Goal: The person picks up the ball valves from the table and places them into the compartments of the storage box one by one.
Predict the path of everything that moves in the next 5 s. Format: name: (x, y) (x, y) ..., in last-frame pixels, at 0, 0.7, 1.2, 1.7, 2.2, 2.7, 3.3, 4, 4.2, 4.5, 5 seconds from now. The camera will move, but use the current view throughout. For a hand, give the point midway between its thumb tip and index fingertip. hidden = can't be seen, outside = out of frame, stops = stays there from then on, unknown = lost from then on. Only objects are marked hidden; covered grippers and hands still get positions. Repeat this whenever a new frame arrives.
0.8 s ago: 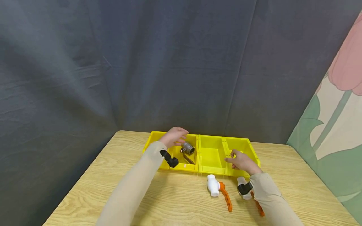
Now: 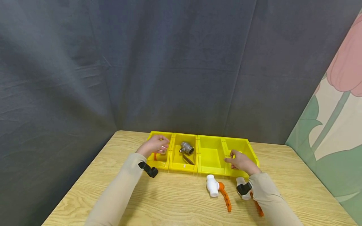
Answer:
left hand: (173, 142) (173, 155) stops
right hand: (232, 161) (232, 161) (232, 161) (233, 157) (223, 166) (217, 180) (214, 183) (211, 184) stops

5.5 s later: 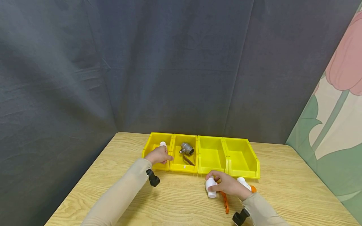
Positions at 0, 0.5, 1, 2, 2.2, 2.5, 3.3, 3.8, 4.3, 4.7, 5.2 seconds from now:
white ball valve with orange handle: (213, 188) (214, 188) (213, 178) (214, 145) (212, 144) (211, 144) (208, 145) (208, 147) (207, 148) (207, 150) (207, 152)
right hand: (211, 185) (212, 184) (212, 173) (214, 139) (213, 138) (212, 138) (210, 140) (210, 142) (209, 143) (209, 145) (209, 147)

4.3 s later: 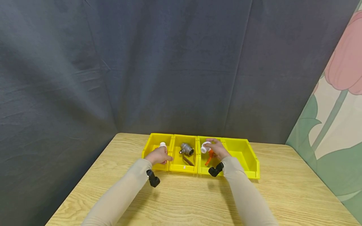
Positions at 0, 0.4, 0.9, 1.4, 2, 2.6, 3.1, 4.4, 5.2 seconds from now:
right hand: (209, 143) (209, 146) (209, 147) (207, 149) (207, 150) (208, 150) (208, 150) (215, 145) (238, 163)

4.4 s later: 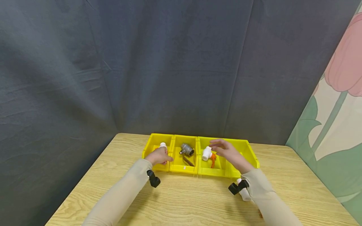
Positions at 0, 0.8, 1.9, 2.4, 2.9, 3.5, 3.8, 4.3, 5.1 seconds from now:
white ball valve with orange handle: (246, 191) (246, 191) (246, 191) (246, 191) (245, 191) (244, 191) (244, 191) (243, 192) (245, 175)
right hand: (216, 146) (239, 164) (246, 182) (243, 186) (242, 187) (240, 187) (240, 187) (240, 187) (242, 170)

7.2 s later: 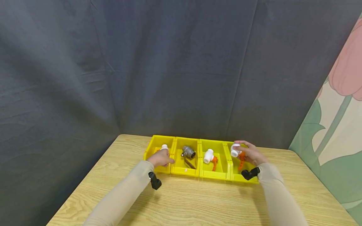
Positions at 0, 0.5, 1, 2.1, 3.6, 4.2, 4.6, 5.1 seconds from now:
white ball valve with orange handle: (238, 151) (237, 153) (237, 153) (236, 156) (236, 159) stops
right hand: (237, 145) (237, 147) (237, 147) (236, 150) (234, 154) stops

